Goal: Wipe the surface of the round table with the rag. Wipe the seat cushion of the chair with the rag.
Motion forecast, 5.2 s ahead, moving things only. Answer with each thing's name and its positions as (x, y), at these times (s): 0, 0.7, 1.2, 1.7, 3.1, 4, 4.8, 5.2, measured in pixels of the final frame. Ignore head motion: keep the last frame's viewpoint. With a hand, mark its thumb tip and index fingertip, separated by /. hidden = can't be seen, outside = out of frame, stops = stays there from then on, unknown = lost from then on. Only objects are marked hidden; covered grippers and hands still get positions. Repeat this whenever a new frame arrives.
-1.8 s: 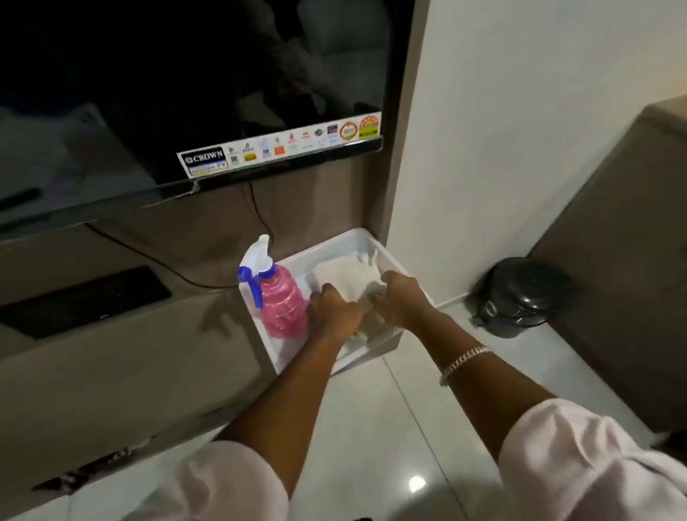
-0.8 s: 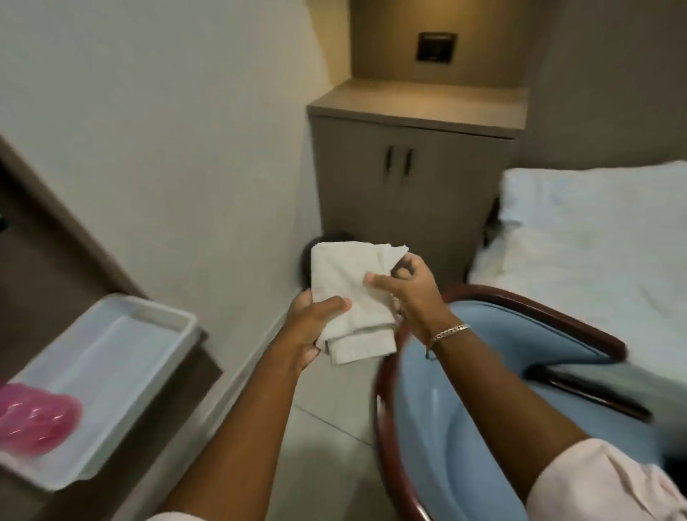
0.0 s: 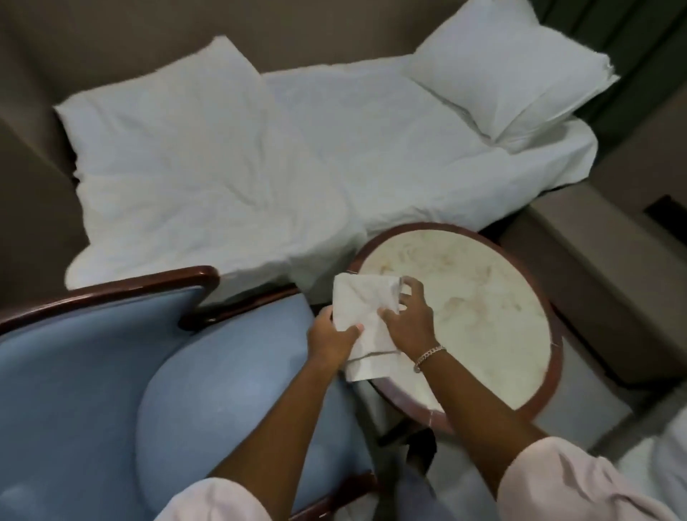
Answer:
folded white rag: (367, 322) (404, 242) (419, 241) (439, 305) (372, 340) (382, 342) (421, 379) (345, 382)
left hand: (362, 326)/(345, 310) (406, 325)/(381, 308) (405, 329)/(379, 309) (404, 329)/(380, 306) (388, 346)/(365, 326) (399, 351)/(376, 329) (406, 386)/(384, 368) (255, 505)/(198, 507)
right hand: (384, 308)/(400, 280) (388, 250)/(389, 232) (401, 249)/(403, 230) (439, 324)/(428, 302) (432, 367)/(423, 325) (429, 367)/(422, 326) (427, 374)/(417, 360) (352, 409)/(328, 377)

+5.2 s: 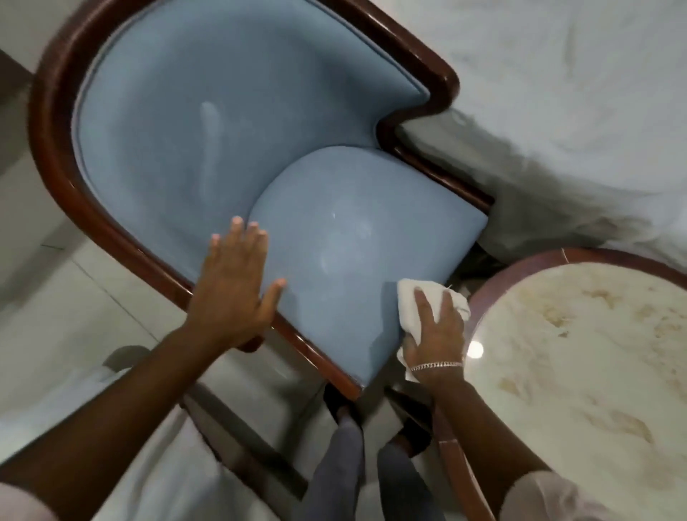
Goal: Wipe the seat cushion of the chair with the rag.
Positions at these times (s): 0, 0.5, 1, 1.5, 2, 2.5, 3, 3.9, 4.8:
folded white rag: (427, 318) (440, 247) (360, 301) (334, 291) (309, 301) (355, 208) (353, 270) (229, 165) (93, 83)
left hand: (280, 282)/(258, 236) (259, 265)/(230, 214) (236, 251)/(204, 201) (212, 228)/(181, 175) (196, 225)/(156, 171) (197, 224)/(155, 169) (193, 224)/(163, 179) (120, 94)/(127, 35) outside/(67, 2)
right hand: (406, 340)/(421, 296) (423, 229)/(464, 225) (330, 316)/(341, 280) (318, 315)/(310, 286) (298, 326)/(285, 318) (320, 217)/(330, 188) (336, 273)/(343, 244) (226, 145)/(252, 138) (90, 57)/(123, 44)

